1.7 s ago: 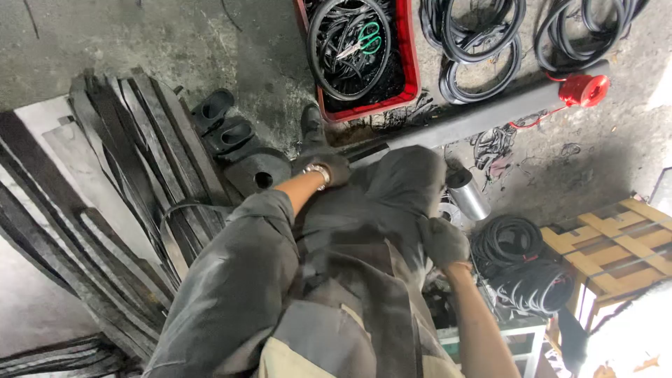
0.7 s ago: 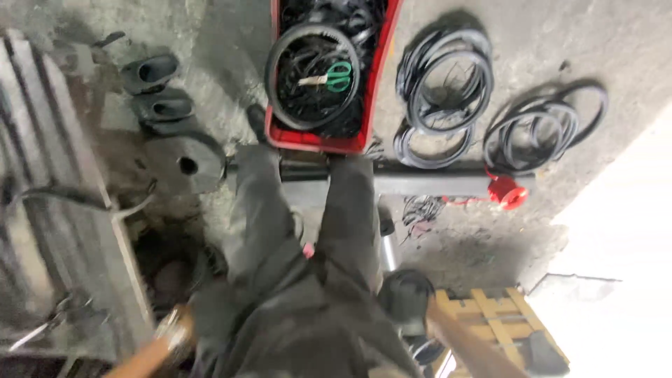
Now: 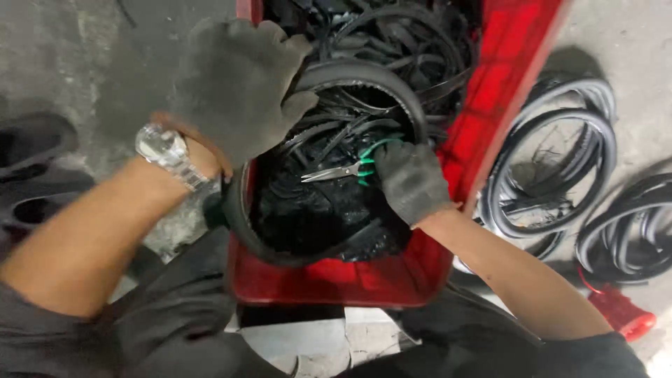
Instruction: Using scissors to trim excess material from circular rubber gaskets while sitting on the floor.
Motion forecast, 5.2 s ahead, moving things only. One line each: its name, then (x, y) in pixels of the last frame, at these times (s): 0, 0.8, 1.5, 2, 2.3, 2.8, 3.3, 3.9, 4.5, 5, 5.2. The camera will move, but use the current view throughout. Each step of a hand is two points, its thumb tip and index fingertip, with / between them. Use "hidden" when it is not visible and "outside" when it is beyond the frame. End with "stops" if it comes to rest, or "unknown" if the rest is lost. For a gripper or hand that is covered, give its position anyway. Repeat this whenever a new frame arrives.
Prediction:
green-handled scissors: (355, 168) (417, 230) (428, 201) (411, 218) (409, 218) (425, 216) (399, 241) (415, 254) (369, 288) (361, 285) (356, 287)
black rubber ring gasket: (326, 163) (345, 160) (351, 143) (340, 152) (339, 148) (341, 142) (337, 155) (348, 160) (348, 178) (345, 174) (339, 183)
left hand: (309, 91)/(288, 51) (341, 156)/(368, 133) (394, 152)/(377, 114) (392, 168)/(386, 152) (361, 134)/(378, 154) (335, 121)/(347, 151) (351, 161)/(354, 133) (337, 142)/(346, 116) (346, 157)/(337, 121) (333, 136)/(336, 119) (330, 149)/(338, 130)
right hand: (390, 173)/(390, 155) (415, 210)/(426, 208) (404, 204)/(412, 194) (397, 230)/(405, 213) (391, 229)/(409, 217) (410, 214)/(423, 205) (392, 238)/(394, 228) (404, 256)/(406, 243) (366, 291)/(372, 279) (358, 288)/(366, 273) (355, 290)/(362, 276)

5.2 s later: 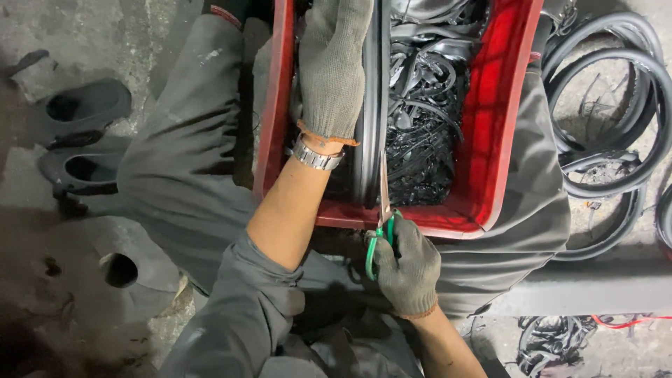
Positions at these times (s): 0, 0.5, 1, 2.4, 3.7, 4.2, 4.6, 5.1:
green-handled scissors: (383, 218) (410, 175) (396, 212) (416, 94) (411, 194) (385, 209) (387, 201) (402, 156)
black rubber ring gasket: (371, 94) (396, 104) (382, 106) (387, 102) (407, 72) (394, 91) stops
left hand: (361, 9)/outside (391, 60)/(386, 18) (375, 53)/(368, 15) (381, 73)/(379, 35) (408, 72)/(403, 51) (391, 73)/(382, 40) (386, 71)/(380, 39) (385, 74)/(382, 46)
right hand: (381, 237)/(391, 219) (404, 187)/(418, 171) (397, 226)/(394, 221) (416, 105)/(418, 117) (407, 211)/(403, 199) (381, 226)/(389, 212) (383, 214)/(394, 202) (398, 170)/(406, 165)

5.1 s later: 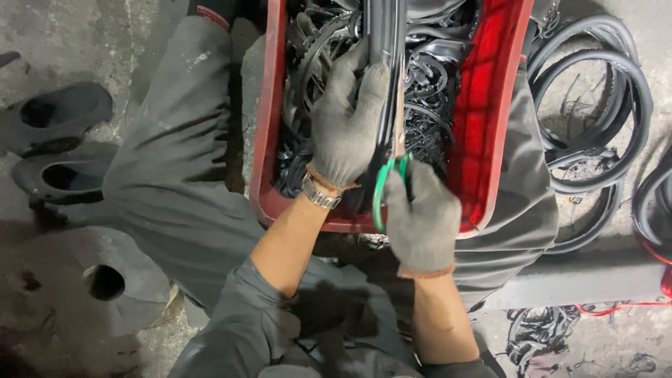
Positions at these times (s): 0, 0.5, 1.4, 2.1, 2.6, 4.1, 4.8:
green-handled scissors: (396, 158) (441, 114) (433, 185) (386, 191) (387, 188) (451, 108) (398, 204)
black rubber ring gasket: (384, 92) (414, 95) (407, 64) (376, 78) (386, 81) (425, 93) (385, 92)
left hand: (376, 74)/(373, 44) (405, 108)/(400, 77) (417, 51)/(420, 34) (366, 55)/outside (384, 52)/(357, 1) (412, 141)/(399, 92) (386, 59)/outside
right hand: (392, 173)/(400, 166) (442, 119)/(433, 122) (432, 198)/(418, 190) (381, 205)/(390, 191) (382, 201)/(394, 189) (450, 112)/(441, 112) (394, 219)/(399, 210)

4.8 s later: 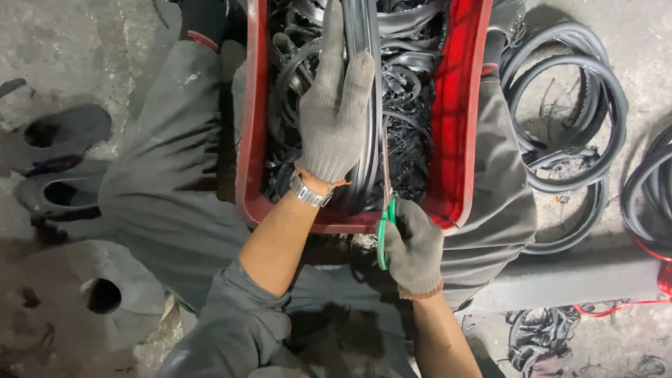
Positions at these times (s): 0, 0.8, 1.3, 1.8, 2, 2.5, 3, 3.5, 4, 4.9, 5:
green-handled scissors: (387, 205) (391, 178) (419, 119) (430, 167) (433, 164) (383, 187) (376, 180) (408, 135) (388, 192) (391, 133) (395, 114)
black rubber ring gasket: (364, 97) (370, 96) (387, 95) (411, 79) (443, 60) (387, 71) (371, 69) (396, 80) (390, 83) (377, 81) (376, 79)
left hand: (362, 66)/(327, 13) (359, 72)/(339, 24) (387, 105)/(360, 60) outside outside (387, 30)/outside (366, 23)/outside (384, 78)/(376, 34) (383, 63)/(377, 23) (367, 73)/(358, 34) (369, 78)/(359, 41)
right hand: (384, 220)/(389, 211) (387, 191)/(396, 186) (416, 128)/(415, 129) (432, 170)/(418, 169) (430, 177)/(419, 174) (379, 200)/(385, 188) (370, 193)/(381, 183) (400, 149)/(408, 143) (383, 205)/(388, 197) (383, 143)/(395, 143) (388, 126)/(401, 130)

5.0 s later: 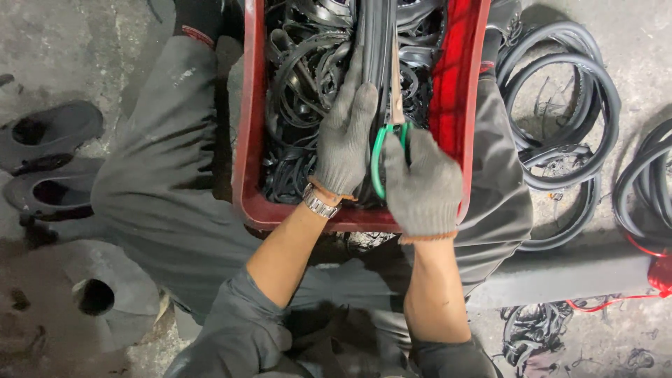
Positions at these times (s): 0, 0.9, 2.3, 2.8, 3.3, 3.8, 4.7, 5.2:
green-handled scissors: (395, 124) (433, 133) (376, 172) (392, 140) (420, 84) (410, 176) (395, 179) (373, 190)
black rubber ring gasket: (376, 89) (398, 91) (364, 85) (374, 87) (393, 97) (407, 106) (370, 86) (366, 87)
left hand: (369, 89)/(358, 52) outside/(415, 12) (362, 52)/(346, 4) (367, 74)/(353, 29) (383, 120)/(375, 84) (410, 38)/(412, 31) (370, 66)/(363, 30) (355, 57)/(339, 15)
right hand: (389, 136)/(401, 140) (434, 151)/(421, 151) (370, 186)/(383, 176) (387, 153)/(397, 150) (417, 94)/(416, 103) (416, 162)/(398, 160) (393, 195)/(389, 186) (370, 205)/(380, 192)

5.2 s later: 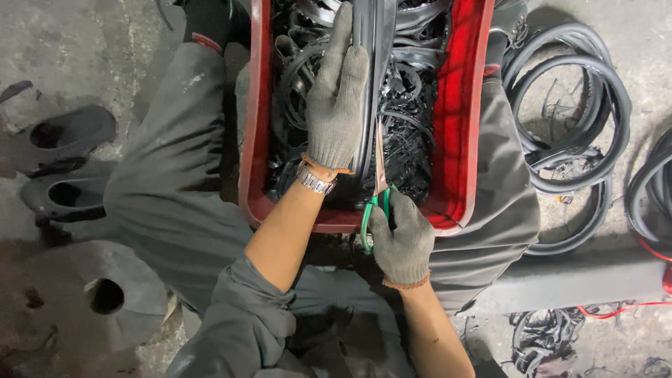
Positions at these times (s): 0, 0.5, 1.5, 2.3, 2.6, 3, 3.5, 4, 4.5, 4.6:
green-handled scissors: (379, 191) (380, 189) (398, 174) (392, 121) (415, 94) (423, 147) (420, 181) (383, 191) (388, 175) (390, 171)
black rubber ring gasket: (371, 89) (372, 93) (369, 96) (370, 95) (389, 97) (399, 103) (405, 93) (382, 86) stops
left hand: (359, 60)/(343, 20) (365, 54)/(345, 9) (360, 96)/(348, 56) (365, 121)/(362, 86) (379, 122)/(367, 88) (424, 16)/(429, 23) (412, 55)/(412, 59) (384, 39)/outside stops
right hand: (376, 206)/(387, 193) (377, 204)/(388, 190) (401, 194)/(393, 192) (390, 131)/(400, 130) (410, 103)/(419, 104) (420, 160)/(412, 159) (418, 194)/(406, 189) (379, 204)/(389, 190) (381, 188)/(395, 181) (382, 186)/(396, 179)

